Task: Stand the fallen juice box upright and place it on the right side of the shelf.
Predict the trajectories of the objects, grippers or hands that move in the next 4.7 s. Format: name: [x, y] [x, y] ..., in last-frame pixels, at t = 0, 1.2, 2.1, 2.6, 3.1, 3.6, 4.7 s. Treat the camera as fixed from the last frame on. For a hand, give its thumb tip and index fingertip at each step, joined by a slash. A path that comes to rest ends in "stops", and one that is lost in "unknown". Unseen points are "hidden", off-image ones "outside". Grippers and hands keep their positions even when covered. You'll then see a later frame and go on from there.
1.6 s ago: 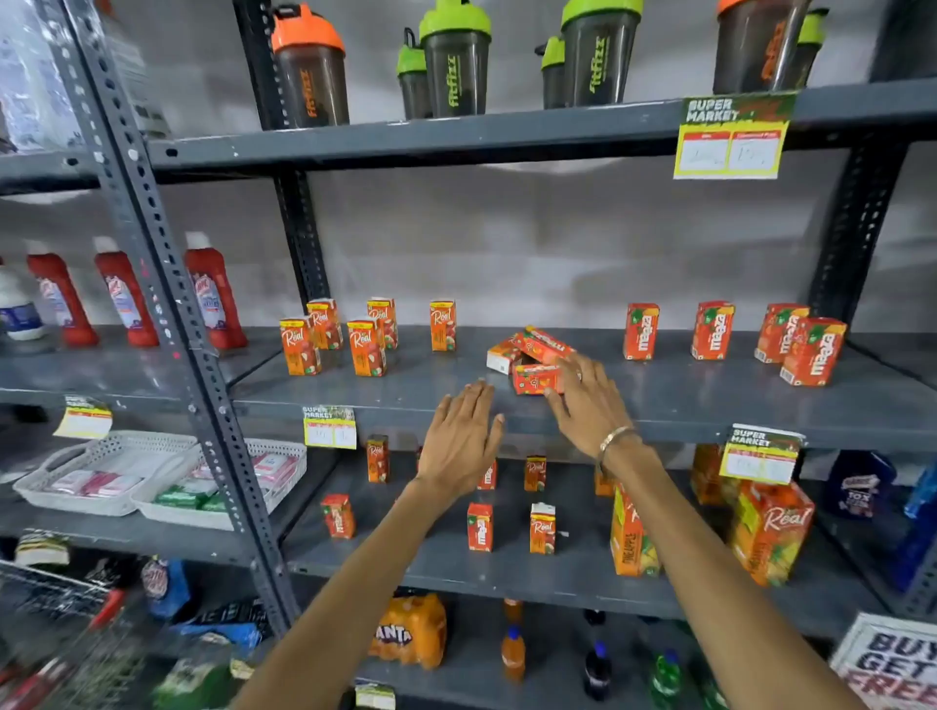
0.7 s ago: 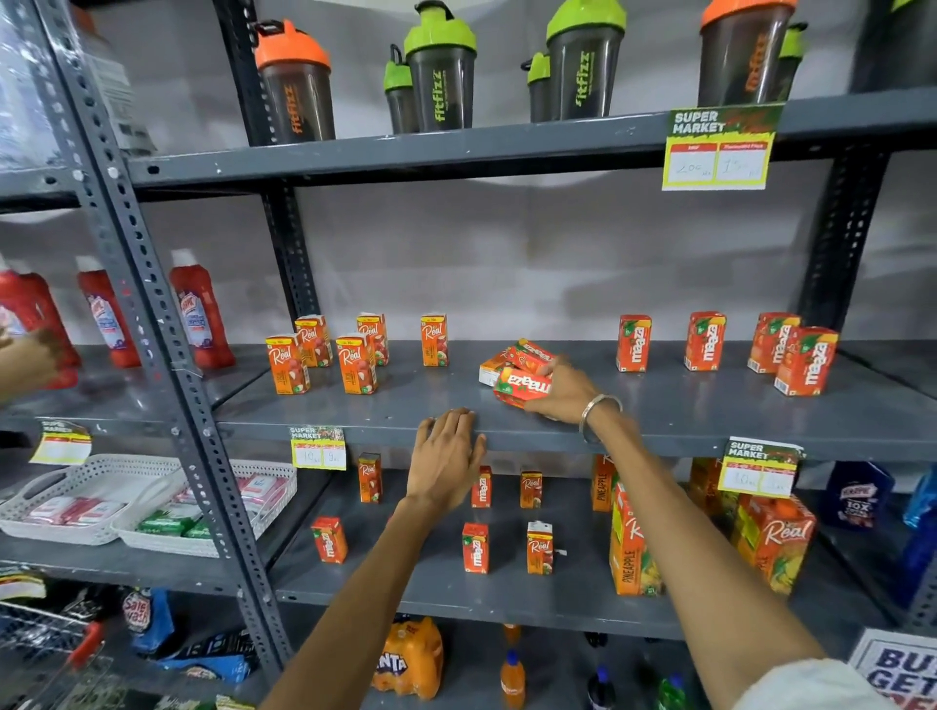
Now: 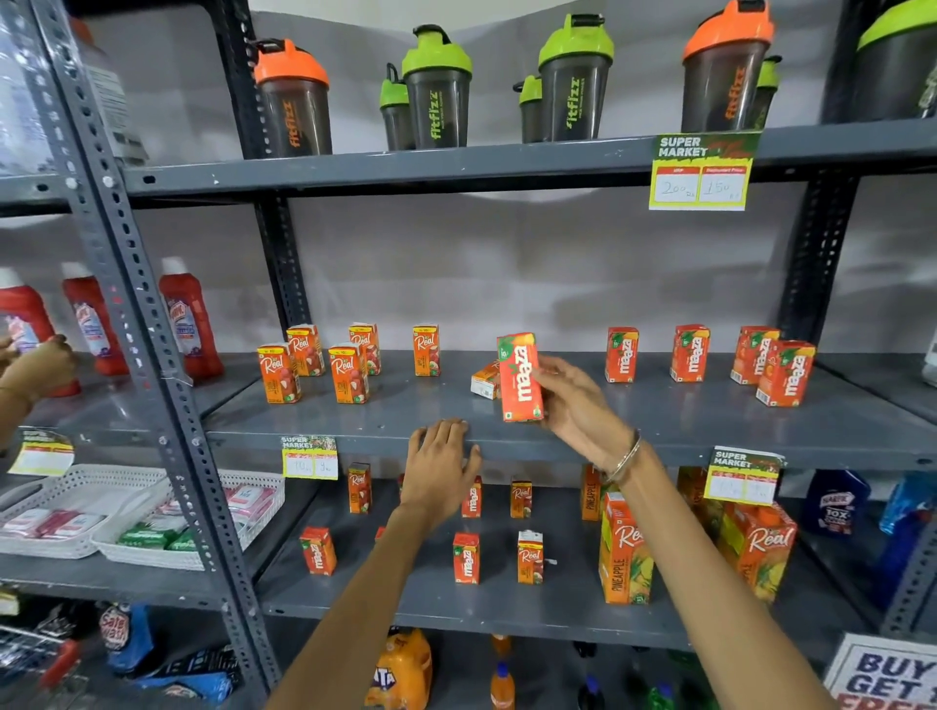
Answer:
red Maaza juice box: [520, 378] [694, 395] [711, 375] stops
red Maaza juice box: [527, 371] [527, 371] [527, 371] [527, 372] [527, 362] [548, 346] [636, 390]
right hand: [535, 372]/[525, 362] [706, 392]/[702, 380] [693, 375]/[706, 353] [530, 387]/[555, 361] [517, 390]/[529, 375] [560, 357]/[551, 334] [647, 412]/[647, 387]

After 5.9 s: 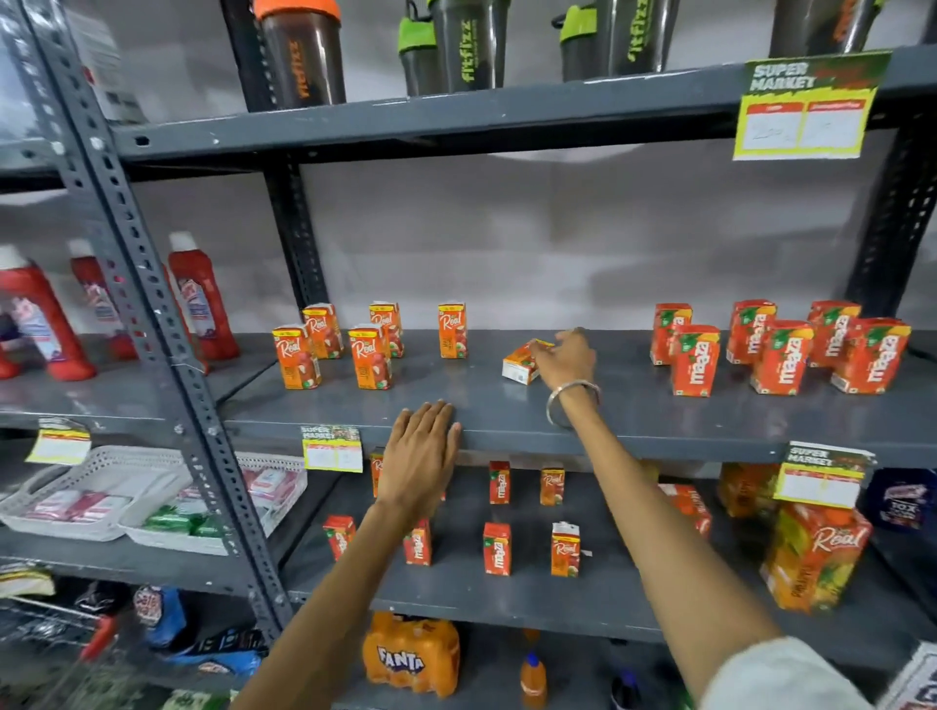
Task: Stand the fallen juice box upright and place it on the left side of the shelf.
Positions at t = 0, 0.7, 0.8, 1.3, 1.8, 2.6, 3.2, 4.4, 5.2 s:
small orange Real juice box: [526, 362] [518, 349] [522, 339] [553, 307] [544, 325] [444, 359] stops
left hand: [456, 427]/[448, 407] [451, 432]/[445, 412] [450, 432]/[446, 411] [452, 429]/[446, 407] [445, 429]/[438, 404] [387, 435]/[382, 404] [381, 414]/[371, 386] [367, 386]/[369, 381] [367, 385]/[368, 381]
right hand: [533, 341]/[553, 344] [511, 356]/[528, 358] [506, 355]/[534, 340] [513, 344]/[569, 264] [497, 374]/[556, 283] [447, 379]/[458, 349] [446, 385]/[472, 345] [437, 387]/[444, 369] [439, 383]/[447, 372]

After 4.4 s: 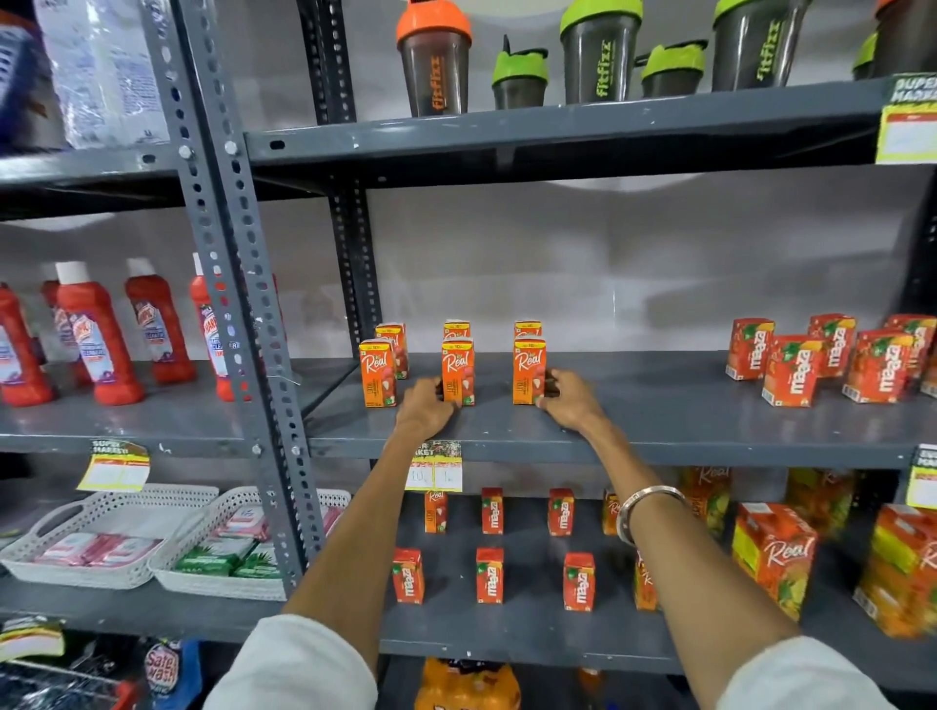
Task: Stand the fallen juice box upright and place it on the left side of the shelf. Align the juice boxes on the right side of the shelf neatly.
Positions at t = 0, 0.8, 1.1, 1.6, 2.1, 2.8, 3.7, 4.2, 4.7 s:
left hand: [457, 402]/[455, 397] [458, 401]/[454, 398] [457, 401]/[455, 398] [459, 401]/[454, 398] [597, 391]/[584, 374] [851, 384]/[829, 376] [814, 392]/[773, 375] stops
right hand: [534, 401]/[535, 383] [535, 398]/[538, 387] [535, 397]/[538, 385] [536, 397]/[541, 379] [639, 388]/[644, 365] [917, 391]/[918, 370] [880, 395]/[874, 375] stops

